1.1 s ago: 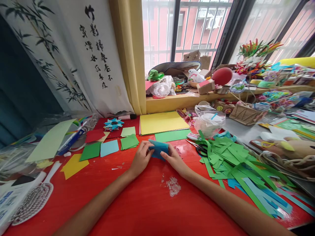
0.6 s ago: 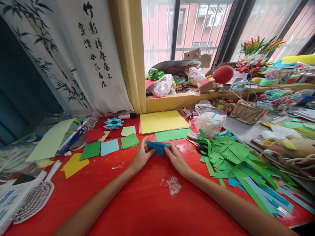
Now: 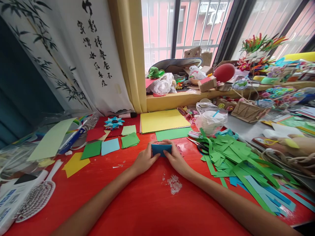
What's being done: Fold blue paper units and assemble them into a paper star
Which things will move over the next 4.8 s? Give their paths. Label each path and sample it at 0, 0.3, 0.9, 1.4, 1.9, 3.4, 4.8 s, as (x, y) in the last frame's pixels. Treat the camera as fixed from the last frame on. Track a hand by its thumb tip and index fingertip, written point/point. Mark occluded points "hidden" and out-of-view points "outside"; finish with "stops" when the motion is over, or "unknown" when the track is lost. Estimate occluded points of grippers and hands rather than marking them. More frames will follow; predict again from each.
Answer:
stack of blue paper squares: (161, 150) (162, 150) (162, 149) (160, 150) (159, 150) (154, 143) (158, 150)
black-handled scissors: (200, 146) (200, 146) (200, 146) (200, 146) (200, 146) (192, 141) (177, 151)
left hand: (159, 153)/(157, 142) (157, 152)/(155, 139) (158, 151)/(158, 138) (157, 149)/(157, 142) (158, 151)/(158, 145) (153, 144)/(152, 142) (158, 151)/(157, 152)
right hand: (165, 150)/(163, 142) (166, 150)/(165, 141) (165, 150)/(165, 142) (166, 148)/(164, 142) (165, 147)/(161, 145) (195, 144)/(192, 140) (174, 154)/(171, 156)

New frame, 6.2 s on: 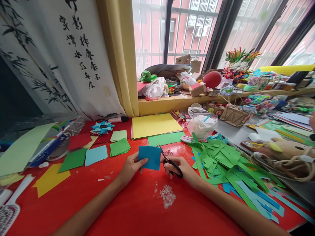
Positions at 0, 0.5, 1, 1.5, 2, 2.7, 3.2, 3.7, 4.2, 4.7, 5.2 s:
stack of blue paper squares: (150, 158) (149, 158) (146, 154) (144, 153) (144, 153) (147, 157) stops
left hand: (148, 159)/(146, 161) (147, 157)/(146, 160) (144, 153)/(144, 154) (141, 152)/(139, 151) (142, 152)/(140, 152) (145, 155)/(143, 156) stops
right hand: (164, 165)/(159, 164) (164, 165)/(165, 170) (164, 167)/(167, 172) (163, 169)/(168, 173) (162, 169)/(165, 172) (162, 169)/(165, 173) (162, 169)/(167, 175) (161, 168)/(165, 174) (162, 168)/(167, 175) stops

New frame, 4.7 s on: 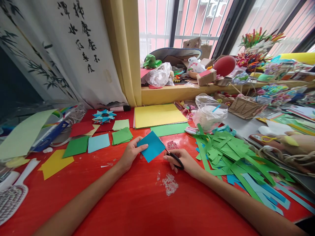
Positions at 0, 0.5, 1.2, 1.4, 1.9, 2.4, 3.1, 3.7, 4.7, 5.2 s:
stack of blue paper squares: (151, 146) (151, 146) (152, 148) (153, 149) (154, 151) (155, 151) (156, 155) stops
left hand: (149, 144)/(146, 146) (149, 144)/(146, 146) (150, 146)/(148, 147) (151, 147)/(148, 148) (152, 148)/(150, 148) (153, 148)/(151, 148) (154, 153)/(156, 150) stops

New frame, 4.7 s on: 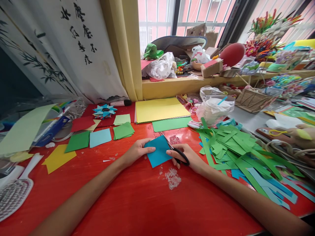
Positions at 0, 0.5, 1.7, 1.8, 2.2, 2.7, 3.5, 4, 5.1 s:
stack of blue paper squares: (158, 151) (158, 151) (158, 137) (162, 143) (164, 144) (166, 141) (183, 126) (176, 158) (166, 155)
black-handled scissors: (175, 151) (174, 151) (189, 135) stops
pale blue paper square: hidden hidden hidden hidden hidden (153, 136) (154, 133) (160, 139) (159, 136)
left hand: (157, 148)/(159, 146) (157, 148)/(159, 146) (153, 140)/(155, 139) (156, 144)/(158, 144) (156, 145)/(152, 149) (155, 142)/(148, 146) (150, 136)/(145, 141) (156, 143)/(153, 147) (150, 142)/(153, 140)
right hand: (167, 152)/(175, 162) (167, 152)/(173, 161) (177, 139)/(174, 138) (172, 143)/(169, 149) (173, 141)/(175, 149) (173, 142)/(175, 149) (190, 131)/(189, 139) (171, 148)/(167, 145) (172, 150)/(168, 140)

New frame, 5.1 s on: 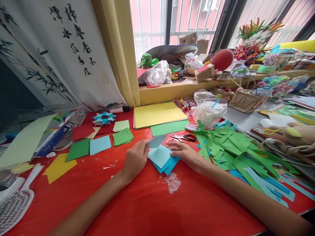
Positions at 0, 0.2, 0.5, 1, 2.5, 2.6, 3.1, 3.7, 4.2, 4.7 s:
stack of blue paper squares: (165, 159) (170, 159) (164, 162) (137, 140) (153, 145) (156, 142) (158, 148) stops
pale blue paper square: (157, 141) (165, 149) (160, 152) (149, 143) hidden hidden hidden hidden hidden hidden
left hand: (149, 147)/(152, 144) (159, 160)/(161, 156) (164, 175)/(168, 159) (134, 135)/(130, 130) (153, 147)/(150, 136) (153, 147)/(152, 136) (156, 152)/(157, 139) (157, 151)/(158, 141) (155, 148)/(155, 147) (152, 145)/(150, 146)
right hand: (171, 154)/(167, 144) (173, 149)/(169, 141) (170, 153)/(164, 147) (164, 150)/(164, 136) (164, 146)/(163, 145) (167, 143)/(167, 143) (163, 149)/(164, 136) (165, 148)/(163, 136) (165, 147)/(162, 149) (165, 144)/(164, 147)

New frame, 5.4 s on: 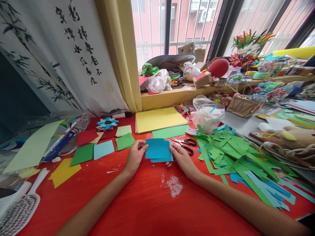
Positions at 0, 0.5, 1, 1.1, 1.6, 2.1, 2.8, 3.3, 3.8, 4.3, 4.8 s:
stack of blue paper squares: (161, 156) (167, 170) stops
bright blue paper square: (157, 147) (156, 144) (167, 154) (167, 154) (169, 151) (167, 148) (168, 149) (165, 161) (163, 166) (161, 154) (162, 149)
left hand: (148, 144)/(146, 144) (147, 145)/(145, 147) (159, 165)/(162, 166) (161, 166)/(163, 168) (162, 166)/(171, 158) (163, 166)/(171, 155) (163, 167)/(172, 156) (159, 156)/(161, 151) (162, 156)/(160, 158) (156, 151)/(155, 154) (157, 151)/(155, 154)
right hand: (169, 147)/(167, 150) (167, 150)/(165, 155) (172, 147)/(170, 155) (171, 147)/(170, 154) (169, 149)/(167, 154) (175, 142)/(165, 151) (174, 143)/(167, 151) (167, 151)/(165, 155) (165, 155)/(165, 165) (165, 154)/(165, 156) (168, 150)/(165, 151)

